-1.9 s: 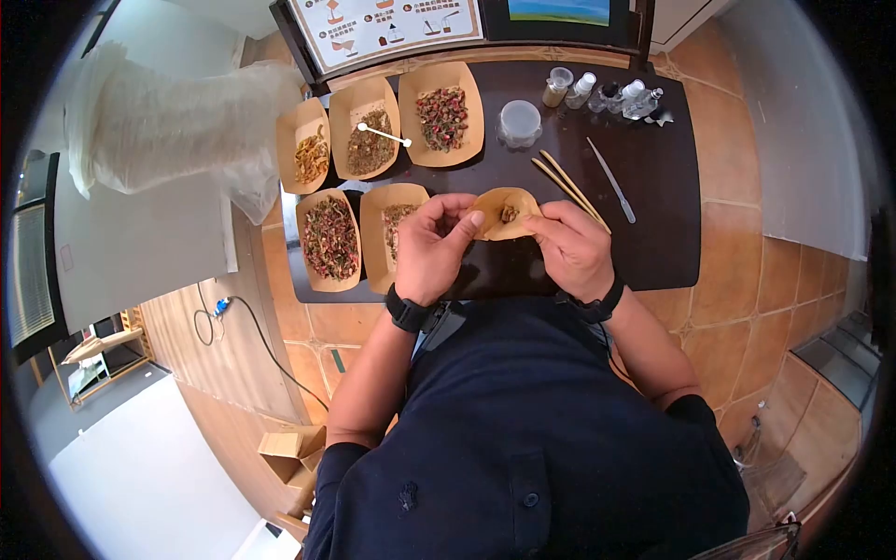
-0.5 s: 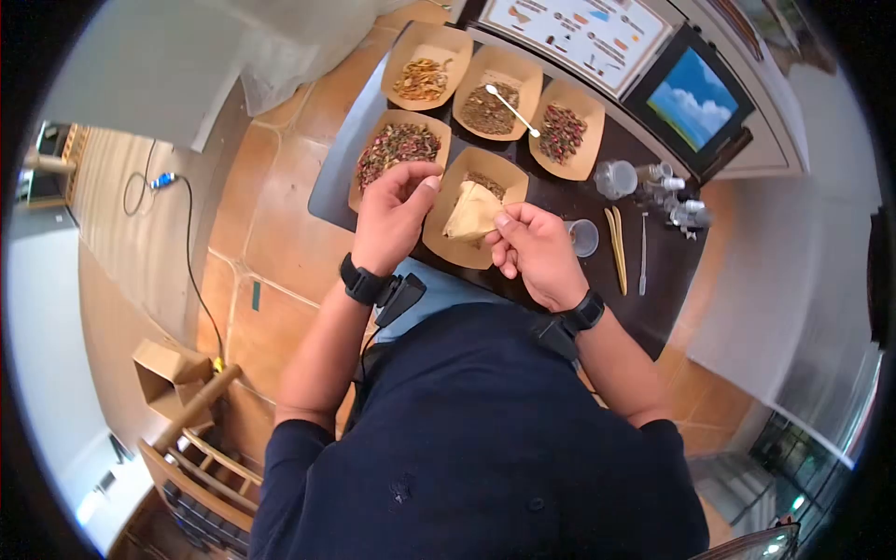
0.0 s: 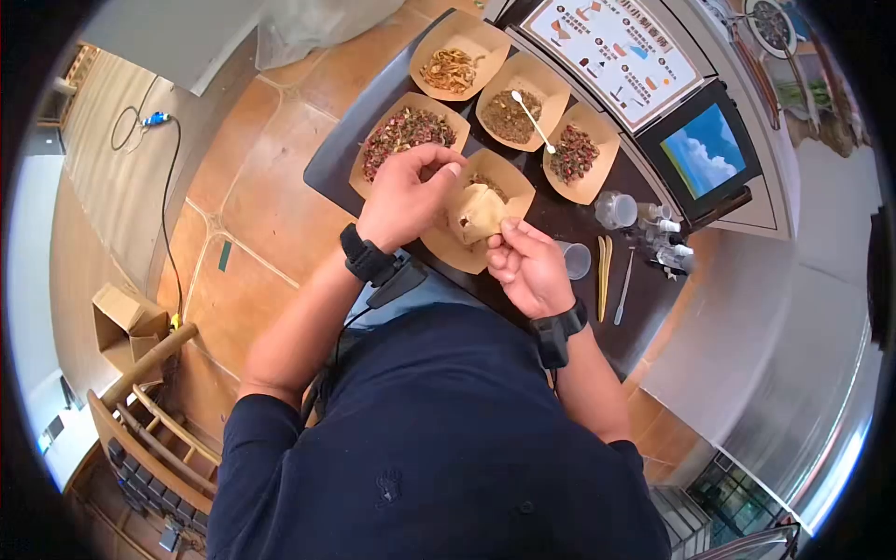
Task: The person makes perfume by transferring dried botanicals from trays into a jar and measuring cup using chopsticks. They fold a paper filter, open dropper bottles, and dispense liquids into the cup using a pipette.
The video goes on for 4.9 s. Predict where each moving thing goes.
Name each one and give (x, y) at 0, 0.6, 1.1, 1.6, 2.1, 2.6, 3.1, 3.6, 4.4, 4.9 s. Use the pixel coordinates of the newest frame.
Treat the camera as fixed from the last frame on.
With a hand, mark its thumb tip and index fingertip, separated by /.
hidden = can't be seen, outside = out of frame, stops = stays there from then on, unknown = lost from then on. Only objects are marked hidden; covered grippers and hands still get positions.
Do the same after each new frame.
brown paper filter: (477, 213) (492, 203) (483, 210) (507, 199) (508, 211) (486, 214) (491, 220) (493, 220) (496, 221) (503, 213)
left hand: (456, 170)/(461, 167) (460, 171)/(463, 167) (459, 172)/(463, 171) (467, 176)/(470, 171) (491, 219)/(502, 178) (473, 207)/(491, 183) (480, 209)/(493, 197) (501, 235)/(503, 172) (486, 208)/(486, 165) (485, 199)/(488, 170)
right hand: (509, 220)/(502, 226) (529, 215)/(525, 228) (524, 217)/(518, 233) (509, 237)/(505, 227) (513, 261)/(503, 233) (520, 256)/(519, 234) (520, 253)/(520, 236) (527, 246)/(530, 233) (525, 236)/(537, 214) (530, 233)/(539, 218)

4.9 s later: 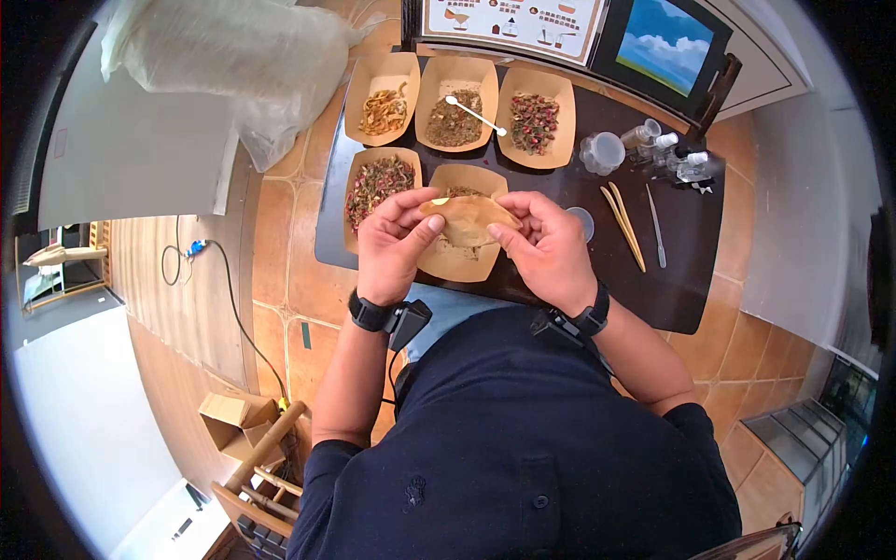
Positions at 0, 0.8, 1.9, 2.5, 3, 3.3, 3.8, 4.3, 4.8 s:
brown paper filter: (468, 220) (464, 214) (542, 184) (688, 194) (674, 203) stops
left hand: (437, 218)/(432, 191) (449, 222)/(448, 197) (424, 196)/(434, 206) (436, 192)/(440, 186) (448, 190)/(453, 187) (433, 181)/(435, 178) (416, 193)/(415, 186) (402, 197)/(399, 194) (435, 189)/(426, 163)
right hand: (493, 228)/(498, 210) (501, 211)/(505, 221) (563, 212)/(551, 192) (689, 212)/(686, 222) (680, 216)/(682, 224) (679, 217)/(692, 217) (687, 215)/(692, 219) (634, 230)/(639, 223) (626, 231)/(633, 209)

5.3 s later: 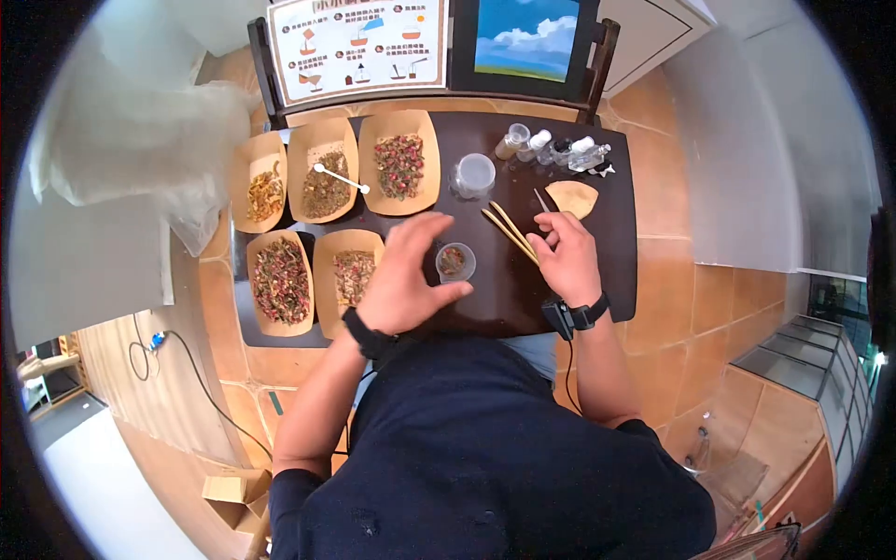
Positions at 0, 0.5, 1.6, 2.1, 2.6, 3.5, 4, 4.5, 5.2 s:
small clear measuring cup: (455, 262) (460, 251) stops
left hand: (458, 287)/(446, 220) (463, 274)/(466, 231) stops
right hand: (534, 239)/(540, 221) (534, 236)/(540, 221) (551, 236)/(557, 223) (552, 226)/(558, 232) (556, 221)/(563, 228) (557, 220)/(565, 229) (556, 221)/(563, 228) (580, 210)/(584, 213) (568, 157)/(577, 132)

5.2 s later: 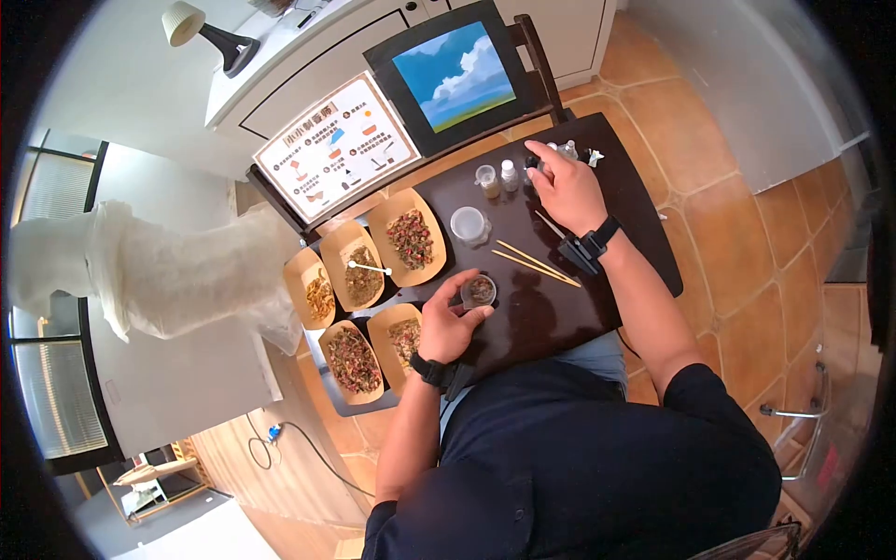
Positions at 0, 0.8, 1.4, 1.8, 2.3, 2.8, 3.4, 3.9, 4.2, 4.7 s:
small clear measuring cup: (479, 291) (479, 291) (479, 290) (479, 291) (478, 291) (497, 291) (494, 298) stops
small dark glass dropper bottle: hidden hidden hidden (584, 161) (584, 168) (525, 260) (487, 298) (455, 329) (460, 317) (458, 316)
black dropper cap with pipette: hidden hidden hidden (586, 153) (587, 161) (531, 254) (495, 290) (462, 321) (464, 313) (461, 313)
left hand: (488, 312)/(477, 273) (489, 312)/(478, 272) (489, 312)/(477, 272) (489, 311)/(478, 272) (490, 311)/(477, 271) (508, 313)/(497, 270) (477, 299)/(463, 270) (476, 327)/(467, 305) (480, 319)/(473, 294) (475, 318)/(471, 291)
right hand: (534, 174)/(531, 147) (539, 186)/(539, 174) (534, 172)/(534, 155) (609, 153)/(609, 138) (591, 166)/(592, 159) (526, 257)/(532, 249) (466, 287)/(468, 277) (472, 324)/(478, 314) (477, 309)/(481, 305) (479, 307)/(474, 301)

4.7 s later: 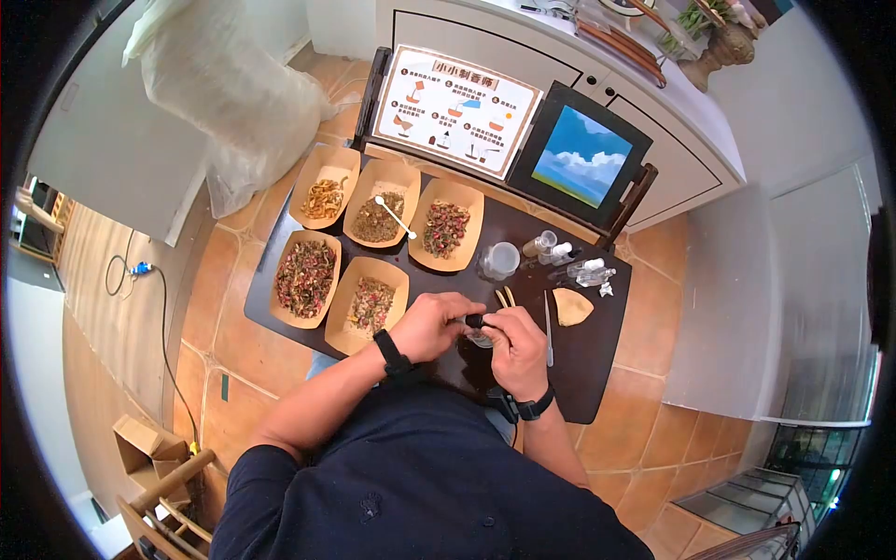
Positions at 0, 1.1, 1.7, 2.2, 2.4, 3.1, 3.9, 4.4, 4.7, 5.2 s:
black dropper cap with pipette: (476, 321) (491, 327) (521, 322) (513, 323) (512, 324) (508, 325) (508, 324) (503, 325) stops
left hand: (464, 331)/(481, 309) (464, 328)/(478, 306) (454, 319)/(461, 301) stops
right hand: (488, 327)/(491, 320) (486, 332)/(490, 313) (513, 326)/(526, 302) (505, 327)/(509, 313) (503, 327)/(506, 315) (505, 325)/(508, 318) (501, 327)/(505, 318) (497, 330)/(502, 318) (499, 331)/(503, 323) (500, 331)/(503, 326)

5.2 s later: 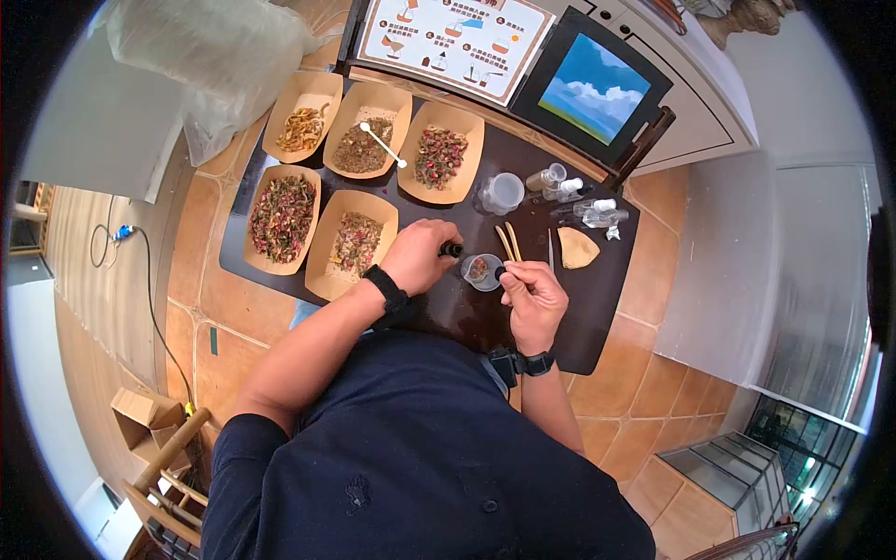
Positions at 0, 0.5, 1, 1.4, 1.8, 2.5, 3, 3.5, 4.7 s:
small dark glass dropper bottle: (451, 249) (451, 249) (451, 248) (451, 249) (451, 248) (451, 248) (444, 245) (465, 263) (474, 267)

